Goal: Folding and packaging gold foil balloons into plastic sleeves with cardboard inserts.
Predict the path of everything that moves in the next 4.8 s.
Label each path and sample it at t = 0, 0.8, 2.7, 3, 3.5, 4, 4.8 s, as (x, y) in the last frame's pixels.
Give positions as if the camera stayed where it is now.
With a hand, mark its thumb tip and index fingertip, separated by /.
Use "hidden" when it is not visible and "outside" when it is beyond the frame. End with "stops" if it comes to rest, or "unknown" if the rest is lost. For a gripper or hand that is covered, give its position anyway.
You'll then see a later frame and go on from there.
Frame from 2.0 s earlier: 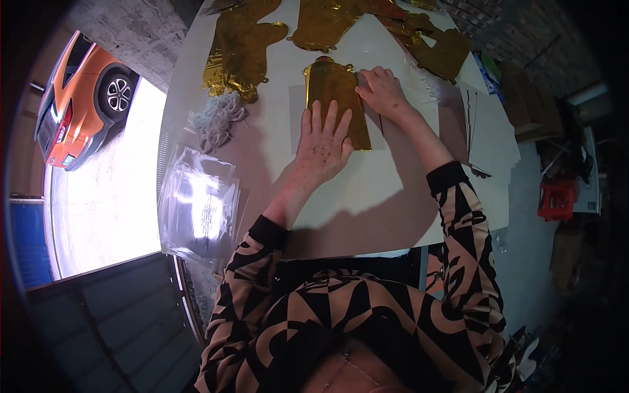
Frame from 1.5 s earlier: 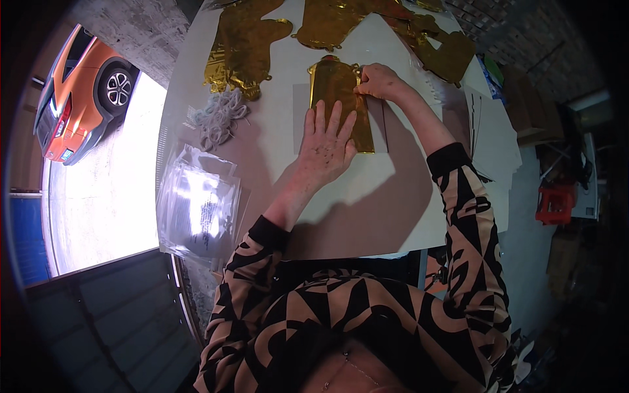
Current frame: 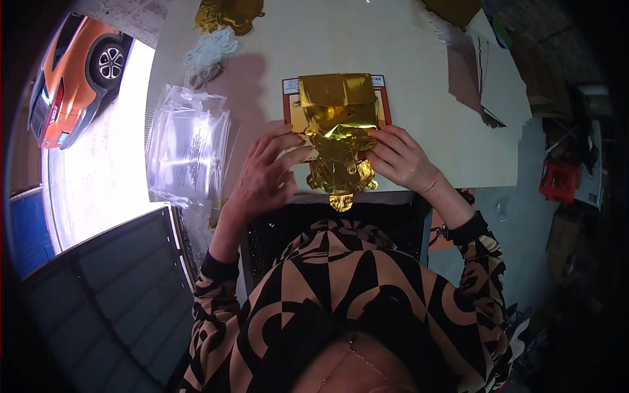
gold foil balloon: (338, 133) (351, 149) (342, 156) (342, 156) (342, 156) (334, 149) (336, 139)
FALL printed cardboard insert: (336, 113) (340, 124) (371, 85) (346, 93) (337, 100) (336, 98) (332, 91)
left hand: (292, 171)/(310, 149) (367, 133)/(375, 102) (312, 118)/(320, 104) (309, 111)/(314, 88) (339, 117)/(349, 95) (337, 114)/(345, 93) (326, 95)/(334, 72)
right hand: (376, 157)/(373, 154) (399, 163)/(390, 155) (432, 95)/(425, 100) (389, 92)/(391, 95) (381, 112)/(391, 97) (354, 192)/(344, 146) (351, 138)/(347, 132)

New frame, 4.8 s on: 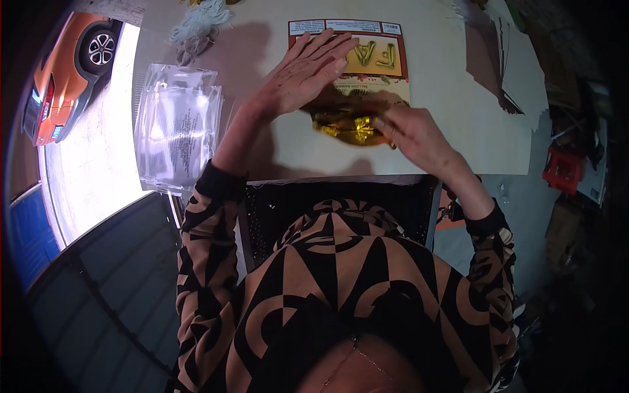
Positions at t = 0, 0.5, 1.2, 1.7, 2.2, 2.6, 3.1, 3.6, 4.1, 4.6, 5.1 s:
gold foil balloon: (354, 126) (355, 68) (357, 66) (354, 63) (352, 66) (350, 67) (348, 69) (345, 72) (344, 69) (342, 68) (345, 72)
FALL printed cardboard insert: (349, 62) (353, 54) (351, 52) (345, 55) (345, 55) (345, 55) (340, 59) (332, 51) outside stops
left hand: (343, 67)/(353, 39) (340, 51)/(341, 30) (334, 57)/(338, 24) (378, 126)/(383, 72) (384, 128)/(377, 70) (382, 128)/(376, 72) unknown
right hand: (373, 125)/(368, 115) (373, 56)/(365, 65) (382, 76)/(389, 74) (381, 75)/(386, 74) (382, 74)/(387, 73) (386, 77)/(391, 66) (388, 37)/(406, 14) (383, 40)/(393, 37) (418, 31)/(431, 11) (356, 144)/(369, 80) (360, 147)/(371, 84)

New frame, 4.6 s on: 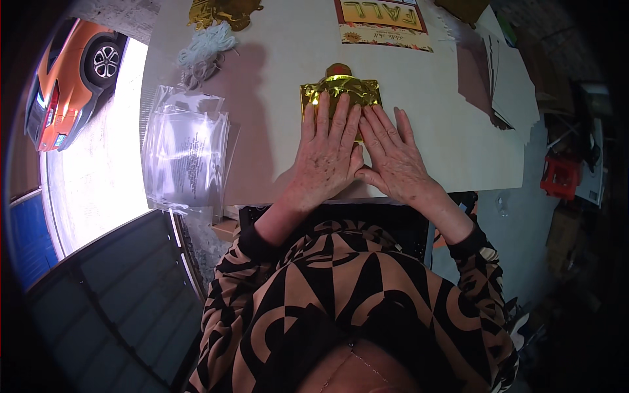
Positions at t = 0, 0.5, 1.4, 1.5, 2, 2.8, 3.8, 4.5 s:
gold foil balloon: (341, 108) (344, 112) (327, 107) (328, 109) (337, 126) (330, 130) (313, 125) (317, 119)
left hand: (357, 148)/(353, 108) (363, 143)/(354, 101) (324, 108)/(314, 76) (322, 102)/(310, 73) (324, 109)/(304, 89) (284, 120)/(284, 122) (279, 122)/(277, 133) (287, 118)/(282, 134)
right hand: (354, 174)/(364, 118) (357, 176)/(366, 121) (328, 144)/(335, 95) (327, 145)/(334, 95) (333, 162)/(340, 111) (324, 167)/(326, 118) (304, 161)/(301, 112) (305, 157)/(303, 106)

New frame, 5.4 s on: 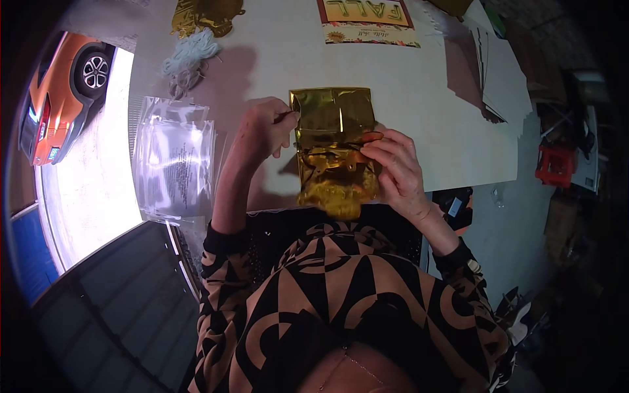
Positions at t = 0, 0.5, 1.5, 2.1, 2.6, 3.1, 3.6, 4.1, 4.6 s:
gold foil balloon: (335, 145) (341, 148) (312, 160) (305, 163) (307, 162) (307, 164) (322, 160) (334, 152) (330, 170)
left hand: (296, 116)/(289, 125) (301, 114)/(295, 121) (277, 127)/(272, 136) (266, 128)/(267, 140) (269, 129)/(269, 135) (283, 115)/(283, 93) (320, 125)/(316, 90) (334, 116)/(332, 80) (328, 131)/(326, 98)
right hand: (386, 168)/(368, 151) (395, 184)/(383, 176) (346, 130)/(344, 105) (337, 136)/(350, 139) (343, 133)/(352, 136) (345, 134)/(353, 136) (356, 130)/(363, 126) (334, 149)/(352, 98) (353, 206)/(360, 154)

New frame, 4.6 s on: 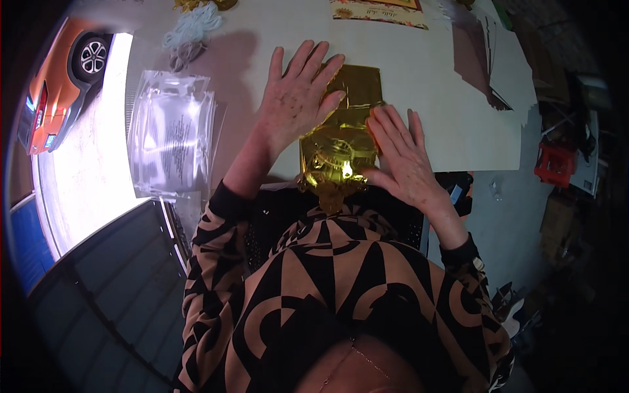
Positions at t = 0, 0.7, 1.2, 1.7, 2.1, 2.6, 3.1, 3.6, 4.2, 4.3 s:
gold foil balloon: (341, 133) (336, 133) (325, 89) (318, 84) (326, 86) (335, 87) (333, 87) (332, 101) (344, 126) (347, 131)
left hand: (340, 92)/(339, 58) (335, 104)/(333, 66) (292, 74)/(295, 48) (291, 100)/(272, 61) (349, 129)/(340, 74) (359, 127)/(346, 75) (356, 126)/(346, 79) (341, 122)/(321, 76) (348, 114)/(320, 97) (352, 119)/(322, 102)
right hand: (364, 173)/(373, 117) (351, 166)/(335, 147) (336, 85)/(338, 98) (326, 78)/(335, 95) (335, 80)/(339, 94) (369, 103)/(370, 78) (376, 113)/(382, 80) (332, 153)/(349, 93) unknown

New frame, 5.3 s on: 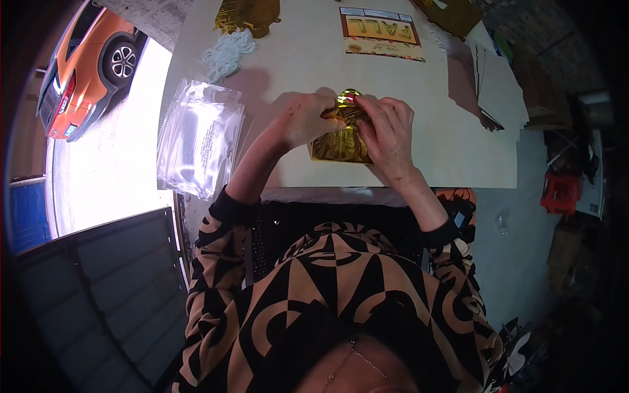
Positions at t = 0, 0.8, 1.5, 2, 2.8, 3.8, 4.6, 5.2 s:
gold foil balloon: (344, 132) (339, 111) (332, 110) (328, 117) (323, 105) (322, 109) (346, 105) (344, 118)
left hand: (340, 126)/(332, 115) (324, 118)/(320, 108) (324, 121)/(320, 107) (318, 122)/(314, 108) (312, 116)/(314, 97) (312, 113)/(316, 102) (317, 99)/(325, 101) (334, 115)/(334, 117)
right hand: (364, 122)/(359, 98) (356, 121)/(344, 110) (338, 122)/(343, 106) (341, 118)/(334, 103) (335, 118)/(326, 109) (338, 111)/(329, 102) (359, 111)/(362, 90) (364, 110)/(357, 105)

